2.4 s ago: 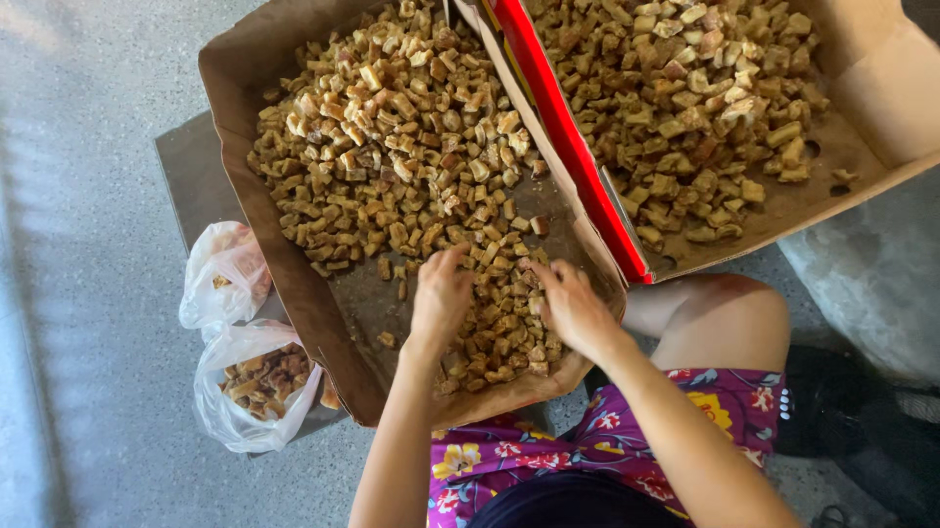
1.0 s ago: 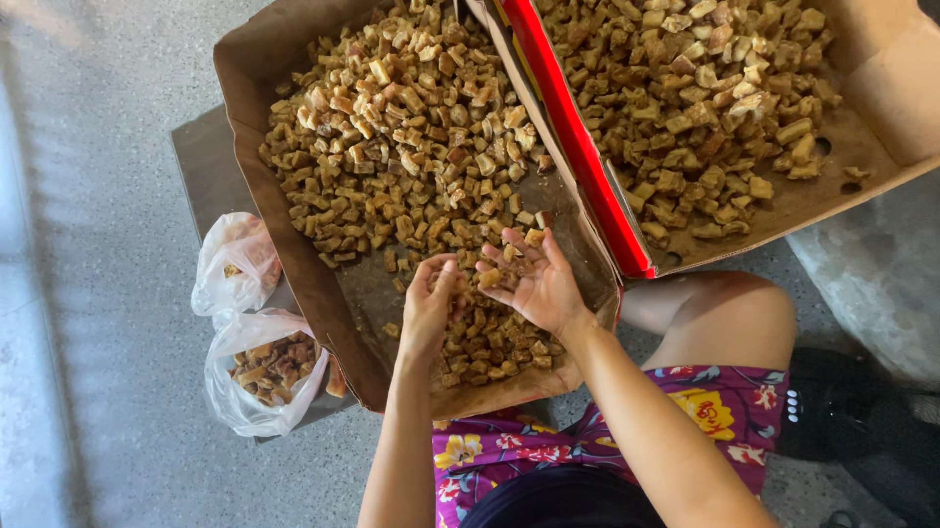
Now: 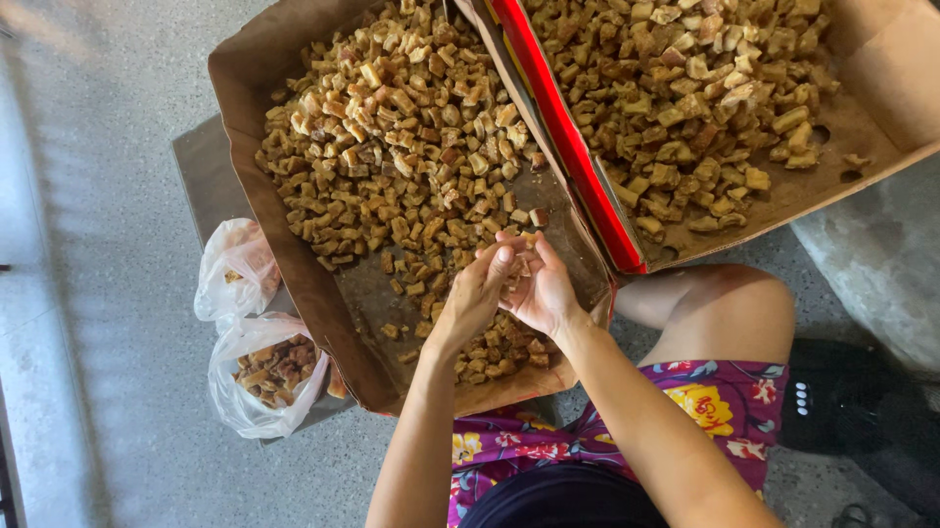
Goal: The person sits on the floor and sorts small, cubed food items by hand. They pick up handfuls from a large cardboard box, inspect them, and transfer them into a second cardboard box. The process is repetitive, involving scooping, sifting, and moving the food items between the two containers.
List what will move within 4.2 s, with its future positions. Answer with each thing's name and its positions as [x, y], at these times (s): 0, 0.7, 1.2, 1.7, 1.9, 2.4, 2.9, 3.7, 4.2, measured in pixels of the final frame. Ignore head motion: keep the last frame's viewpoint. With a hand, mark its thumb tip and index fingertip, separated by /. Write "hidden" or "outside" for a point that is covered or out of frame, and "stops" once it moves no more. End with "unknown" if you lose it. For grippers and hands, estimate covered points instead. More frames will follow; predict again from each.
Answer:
handful of golden food cubes: [517, 268] [537, 256] [529, 254] [531, 257] [531, 257] [524, 258] [518, 269] [522, 264] [520, 261]
left hand: [507, 250]/[519, 239] [443, 282]/[439, 266] [470, 316]/[448, 286] [446, 289]/[458, 283] [488, 306]/[492, 279] [478, 291]/[479, 289] [494, 249]/[495, 220] [451, 323]/[445, 305] [460, 338]/[454, 307]
right hand: [540, 235]/[499, 236] [558, 225]/[525, 229] [560, 228]/[525, 220] [563, 229]/[529, 223] [563, 229]/[527, 225] [560, 229]/[524, 223] [541, 236]/[508, 234] [539, 237]/[518, 229] [544, 236]/[518, 228]

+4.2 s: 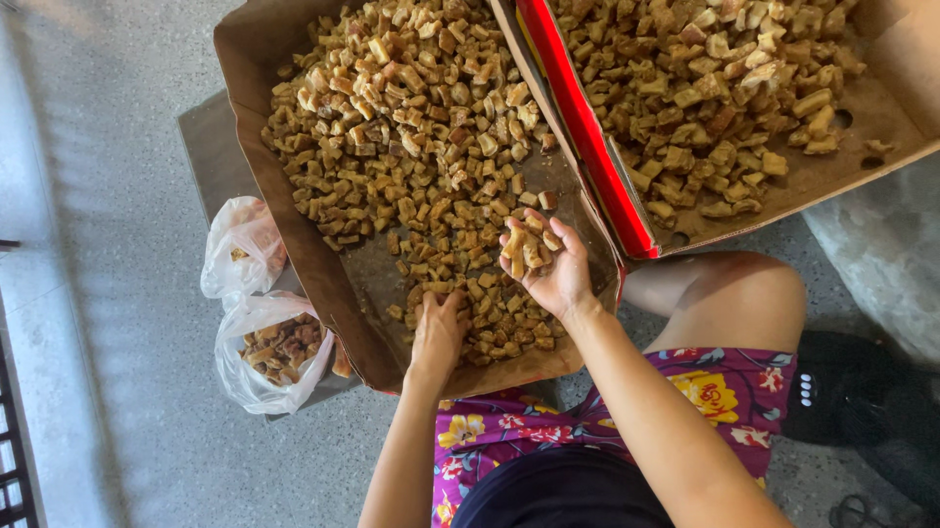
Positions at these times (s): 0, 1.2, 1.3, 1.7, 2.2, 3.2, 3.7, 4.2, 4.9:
handful of golden food cubes: [529, 245] [523, 255] [528, 255] [546, 248] [539, 245] [531, 252] [648, 134] hidden hidden
left hand: [466, 322]/[460, 291] [496, 219]/[502, 201] [471, 216]/[477, 199] [486, 252]/[484, 225] [468, 269]/[473, 247] [469, 243]/[469, 232] [486, 281]/[473, 255] [486, 282]/[475, 262] [473, 244]/[476, 210]
right hand: [554, 220]/[527, 212] [549, 221]/[518, 226] [546, 221]/[523, 223] [576, 216]/[549, 214] [574, 212]/[539, 209] [555, 218]/[526, 218] [686, 86]/[650, 95] outside [556, 217]/[544, 204]

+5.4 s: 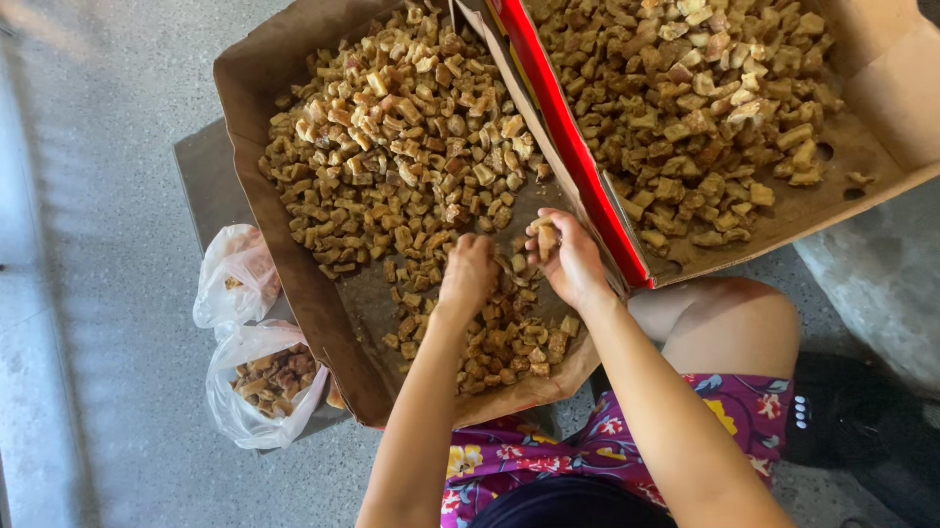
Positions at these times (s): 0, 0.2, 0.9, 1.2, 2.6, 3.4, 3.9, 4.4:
handful of golden food cubes: [543, 238] [535, 250] [539, 266] [563, 256] [526, 273] [521, 279] [671, 133] hidden
left hand: [488, 258]/[489, 243] [468, 256]/[470, 253] [472, 261]/[473, 252] [503, 273]/[507, 250] [485, 276]/[510, 252] [419, 276]/[411, 263] [424, 275]/[419, 266] [434, 279]/[426, 267]
right hand: [557, 217]/[540, 213] [554, 225]/[534, 229] [556, 227]/[534, 235] [585, 222]/[561, 224] [557, 235]/[517, 235] [537, 244]/[510, 248] [727, 89]/[672, 90] outside

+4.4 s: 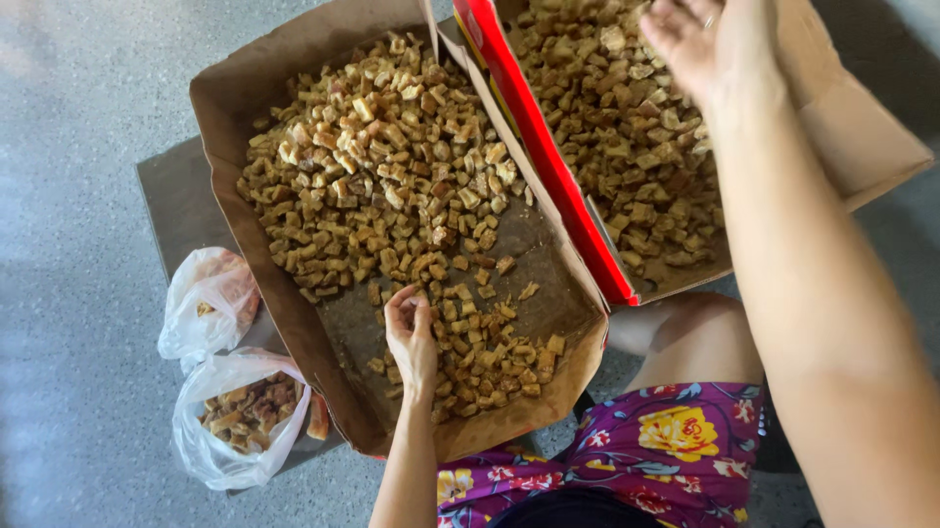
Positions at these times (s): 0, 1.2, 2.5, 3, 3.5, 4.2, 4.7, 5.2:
left hand: [423, 300]/[413, 289] [469, 322]/[479, 300] [465, 283]/[465, 268] [468, 320]/[471, 292] [434, 307]/[425, 292] [460, 324]/[461, 299] [473, 311]/[471, 300] [474, 277]/[473, 254]
right hand: outside [542, 312]/[530, 297] [537, 260]/[511, 269] [543, 260]/[520, 264] [542, 256]/[510, 259] [549, 257]/[522, 268] [559, 259]/[517, 255] [538, 262]/[517, 265]

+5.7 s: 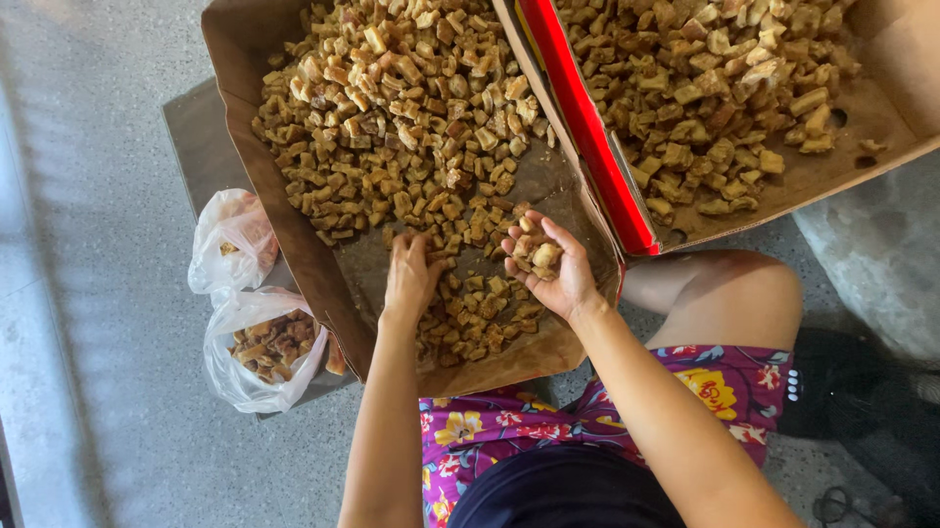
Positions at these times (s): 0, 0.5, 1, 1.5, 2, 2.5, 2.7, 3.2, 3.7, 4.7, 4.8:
handful of golden food cubes: [536, 252] [538, 253] [533, 251] [530, 252] [621, 158] hidden hidden hidden hidden hidden hidden
left hand: [439, 263]/[424, 235] [412, 240]/[417, 231] [463, 244]/[456, 234] [495, 233]/[502, 213] [403, 287]/[394, 269] [406, 288]/[399, 268] [410, 310]/[392, 266] [461, 314]/[435, 249] [489, 299]/[481, 264] [494, 285]/[495, 255] [502, 278]/[510, 243]
right hand: [547, 222]/[531, 217] [552, 220]/[537, 217] [569, 211]/[528, 211] [553, 217]/[523, 225] [666, 109]/[625, 123] unknown

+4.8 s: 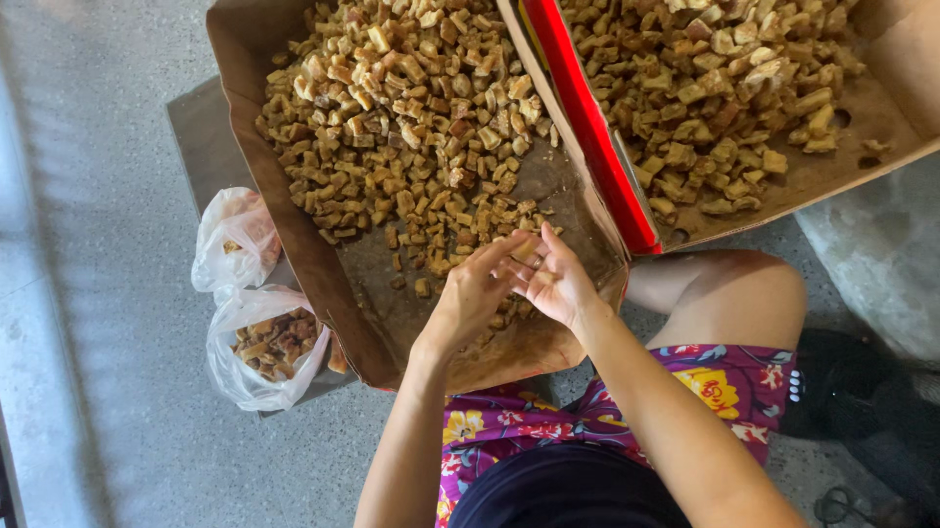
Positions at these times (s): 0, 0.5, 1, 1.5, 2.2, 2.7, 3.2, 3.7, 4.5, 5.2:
handful of golden food cubes: [530, 258] [568, 229] [547, 242] [559, 249] [550, 249] [544, 254] [546, 254] [543, 253] [533, 262] [772, 95]
left hand: [507, 274]/[515, 238] [509, 277]/[518, 251] [484, 249]/[487, 234] [475, 272]/[471, 251] [490, 282]/[485, 259] [519, 263]/[534, 234] [423, 252]/[435, 219] [474, 283]/[474, 261] [484, 245]/[499, 220] [488, 296]/[489, 276]
right hand: [549, 226]/[523, 239] [592, 209]/[567, 210] [572, 215]/[551, 211] [576, 214]/[549, 214] [578, 216]/[537, 212] [573, 218]/[526, 215] [559, 223]/[541, 220] [571, 220]/[540, 215] [553, 226]/[524, 227] [814, 35]/[777, 59]

